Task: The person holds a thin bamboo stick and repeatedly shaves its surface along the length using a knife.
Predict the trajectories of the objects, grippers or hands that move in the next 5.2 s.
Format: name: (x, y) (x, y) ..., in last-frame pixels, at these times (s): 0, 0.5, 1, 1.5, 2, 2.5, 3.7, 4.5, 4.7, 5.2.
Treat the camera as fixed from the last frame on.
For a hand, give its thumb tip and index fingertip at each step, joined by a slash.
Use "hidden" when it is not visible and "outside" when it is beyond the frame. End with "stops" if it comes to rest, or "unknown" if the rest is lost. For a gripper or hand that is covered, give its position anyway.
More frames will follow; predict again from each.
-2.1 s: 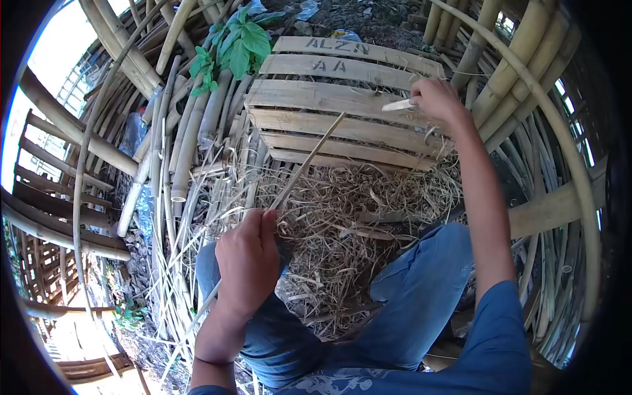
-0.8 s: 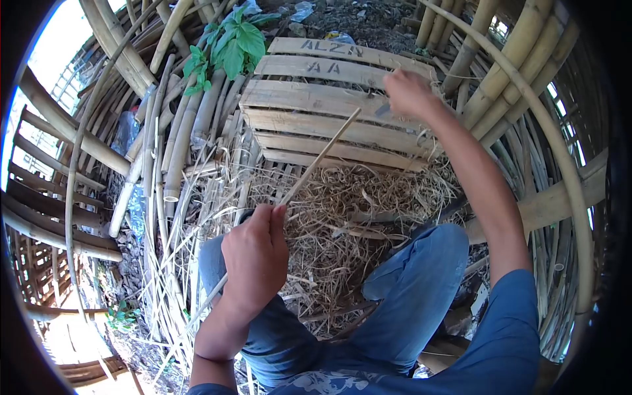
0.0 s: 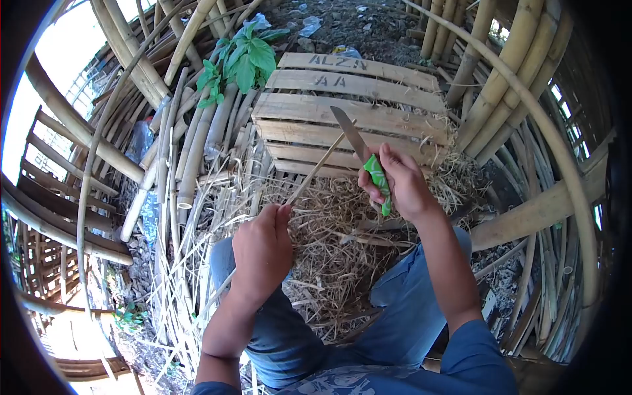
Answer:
thin bamboo stick: (290, 201) (296, 201) (302, 198) (307, 190) (285, 202) (305, 208) (305, 213) (295, 211) (298, 210) (293, 213)
knife with green handle: (367, 160) (333, 201) (326, 208) (332, 198) (390, 150) (347, 186) (335, 208) (356, 178) (343, 190) (368, 161)
left hand: (286, 208)/(281, 224) (292, 207)/(289, 221) (294, 216)/(289, 229) (299, 207)/(294, 222) (281, 210)/(281, 224) (299, 216)/(299, 235) (302, 224)/(298, 220) (294, 222)/(290, 220) (297, 221)/(294, 218) (293, 222)/(290, 221)
right hand: (379, 150)/(367, 164) (334, 196)/(341, 197) (305, 215)/(336, 207) (313, 205)/(348, 198) (386, 150)/(391, 168) (332, 185)/(358, 189) (316, 216)/(345, 213) (348, 178)/(367, 185) (332, 195)/(353, 194) (350, 165)/(371, 171)

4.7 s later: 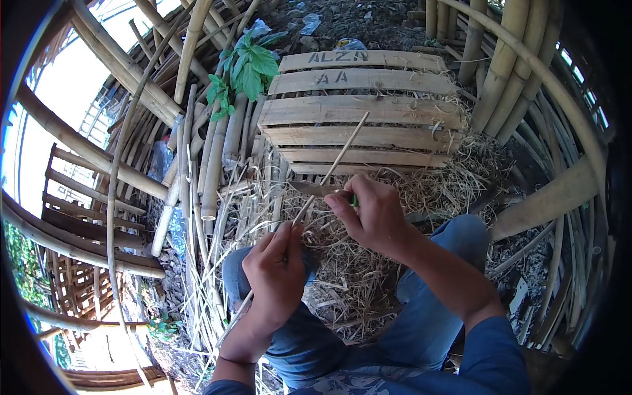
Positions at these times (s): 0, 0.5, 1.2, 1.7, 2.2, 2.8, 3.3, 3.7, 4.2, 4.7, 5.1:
thin bamboo stick: (297, 219) (292, 223) (296, 223) (307, 226) (310, 226) (323, 220) (310, 232) (305, 237) (310, 237) (306, 238) (312, 250)
knife with green handle: (341, 195) (366, 160) (380, 153) (334, 212) (342, 205) (333, 231) (360, 190) (363, 200) (367, 193) (425, 129) (359, 211)
left hand: (297, 231)/(294, 227) (292, 232)/(290, 231) (295, 233)/(295, 241) (303, 238)/(305, 240) (307, 238)/(306, 243) (303, 238)/(311, 258) (300, 238)/(305, 261) (295, 240)/(302, 265) (299, 239)/(304, 269) (295, 238)/(300, 269) (299, 245)/(301, 277)
right hand: (328, 201)/(354, 197) (346, 168)/(373, 170) (382, 152)/(383, 166) (333, 217)/(338, 229) (342, 203)/(345, 214) (332, 230)/(340, 242) (361, 184)/(368, 200) (364, 197)/(370, 215) (367, 186)/(369, 198) (428, 124)/(423, 139) (359, 208)/(359, 218)

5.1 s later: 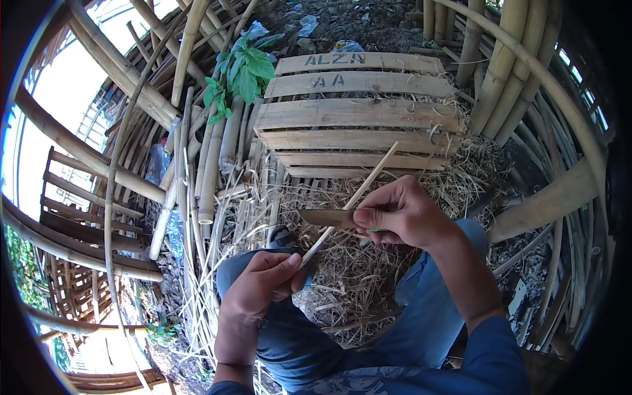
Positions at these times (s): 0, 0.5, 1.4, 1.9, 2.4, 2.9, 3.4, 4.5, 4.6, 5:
thin bamboo stick: (307, 258) (305, 249) (301, 249) (300, 246) (312, 257) (331, 264) (298, 236) (332, 228) stops
knife with green handle: (354, 219) (405, 161) (370, 195) (421, 159) (428, 168) (478, 149) (415, 177) (375, 204) (384, 186) (393, 175)
left hand: (295, 252)/(297, 285) (292, 246)/(298, 280) (295, 259)/(294, 260) (291, 255)/(291, 256) (312, 272)/(304, 257) (278, 309)/(282, 305) (278, 245)/(293, 265) (320, 233)/(324, 257) (317, 236)/(320, 260) (319, 241)/(321, 265)
right hand: (354, 216)/(355, 225) (408, 150)/(406, 161) (370, 189)/(369, 205) (399, 157)/(398, 157) (419, 139)/(412, 147) (492, 107)/(481, 111) (415, 185)/(398, 206) (374, 195)/(382, 222) (387, 181)/(393, 204) (396, 172)/(401, 194)

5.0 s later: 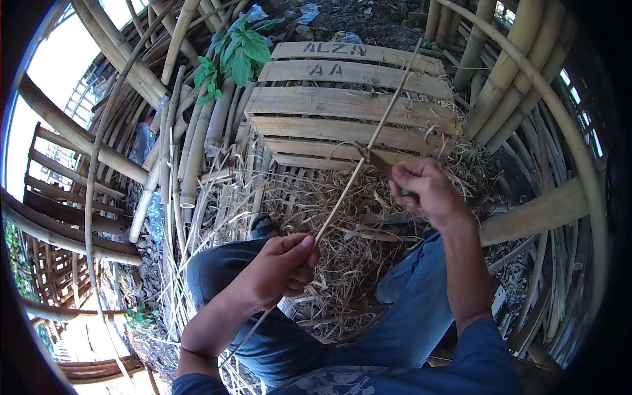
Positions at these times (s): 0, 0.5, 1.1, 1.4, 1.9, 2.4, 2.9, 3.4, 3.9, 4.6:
thin bamboo stick: (325, 227) (320, 231) (314, 235) (323, 220) (321, 236) (312, 223) (339, 231) (337, 230) (332, 240) (334, 239)
knife with green handle: (391, 173) (416, 159) (383, 178) (322, 243) (386, 165) (395, 160) (394, 161) (385, 163) (350, 228) (372, 200)
right hand: (395, 170)/(398, 193) (414, 155)/(416, 177) (385, 177)/(383, 203) (321, 242)/(333, 265) (390, 159)/(395, 186) (401, 154)/(383, 177) (375, 161)/(368, 171) (405, 152)/(386, 181) (350, 223)/(362, 252) (378, 197)/(387, 223)

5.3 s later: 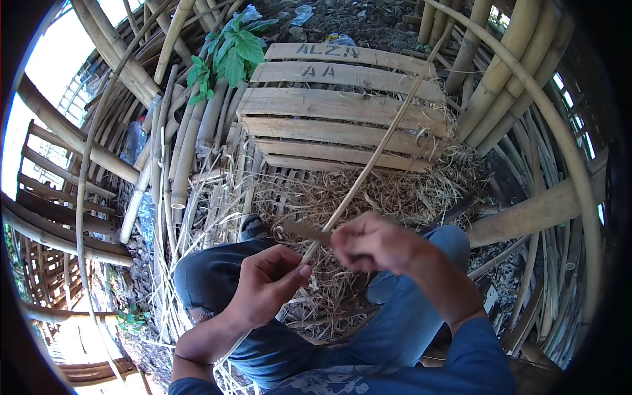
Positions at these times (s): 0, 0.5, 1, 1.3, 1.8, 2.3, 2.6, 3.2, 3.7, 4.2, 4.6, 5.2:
thin bamboo stick: (328, 227) (319, 239) (317, 231) (324, 237) (310, 218) (313, 214) (309, 217) (312, 217) (317, 228) (311, 217) (309, 222) (307, 224)
knife with green handle: (332, 240) (341, 230) (363, 201) (396, 170) (349, 213) (328, 231) (339, 208) (353, 199) (405, 144) (345, 205) (337, 210) (391, 131)
left hand: (309, 266)/(307, 267) (310, 265)/(310, 266) (305, 261)/(307, 262) (305, 271)/(307, 271) (290, 252)/(308, 248) (295, 251)/(309, 244) (294, 251)/(307, 249) (296, 252)/(309, 249) (296, 261)/(308, 262) (293, 253)/(309, 257) (293, 253)/(308, 259) (288, 261)/(303, 266)
right hand: (338, 243)/(344, 260) (340, 222)/(350, 248) (364, 194)/(371, 218) (398, 171)/(402, 196) (359, 211)/(354, 236) (314, 239)/(338, 238) (325, 217)/(348, 223) (334, 204)/(364, 206) (397, 137)/(407, 163) (351, 202)/(360, 206) (328, 216)/(352, 212) (378, 136)/(391, 143)

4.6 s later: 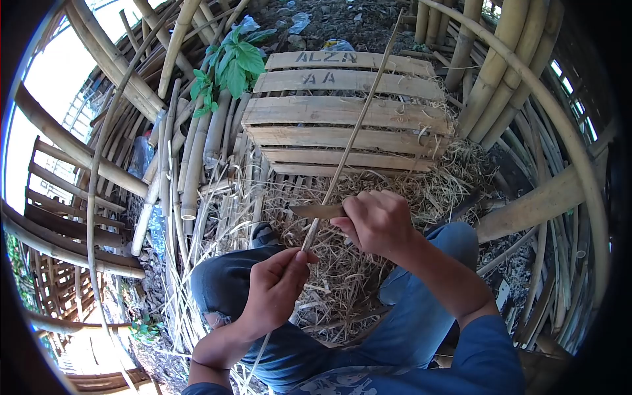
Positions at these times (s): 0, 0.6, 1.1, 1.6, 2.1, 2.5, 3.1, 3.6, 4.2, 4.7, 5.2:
thin bamboo stick: (316, 224) (315, 226) (319, 241) (315, 232) (312, 233) (321, 249) (327, 261) (316, 240) (324, 251) (324, 249) (320, 245)
knife with green handle: (343, 211) (391, 132) (454, 109) (344, 213) (366, 181) (412, 128) (449, 122) (364, 195) (408, 146) (415, 143) (403, 158)
left hand: (302, 254)/(317, 260) (298, 263)/(313, 268) (296, 276)/(311, 285) (301, 266)/(310, 262) (299, 271)/(306, 268) (302, 288)/(310, 287) (298, 298)/(309, 299) (296, 277)/(310, 284) (300, 291)/(309, 298) (300, 292)/(307, 298) (296, 288)/(305, 296)
right hand: (335, 218)/(357, 212) (379, 138)/(393, 144) (455, 108)/(457, 124) (339, 221)/(360, 220) (360, 187)/(378, 186) (413, 132)/(421, 140) (446, 118)/(450, 131) (358, 200)/(375, 202) (404, 147)/(412, 159) (417, 139)/(419, 149) (402, 163)/(406, 169)

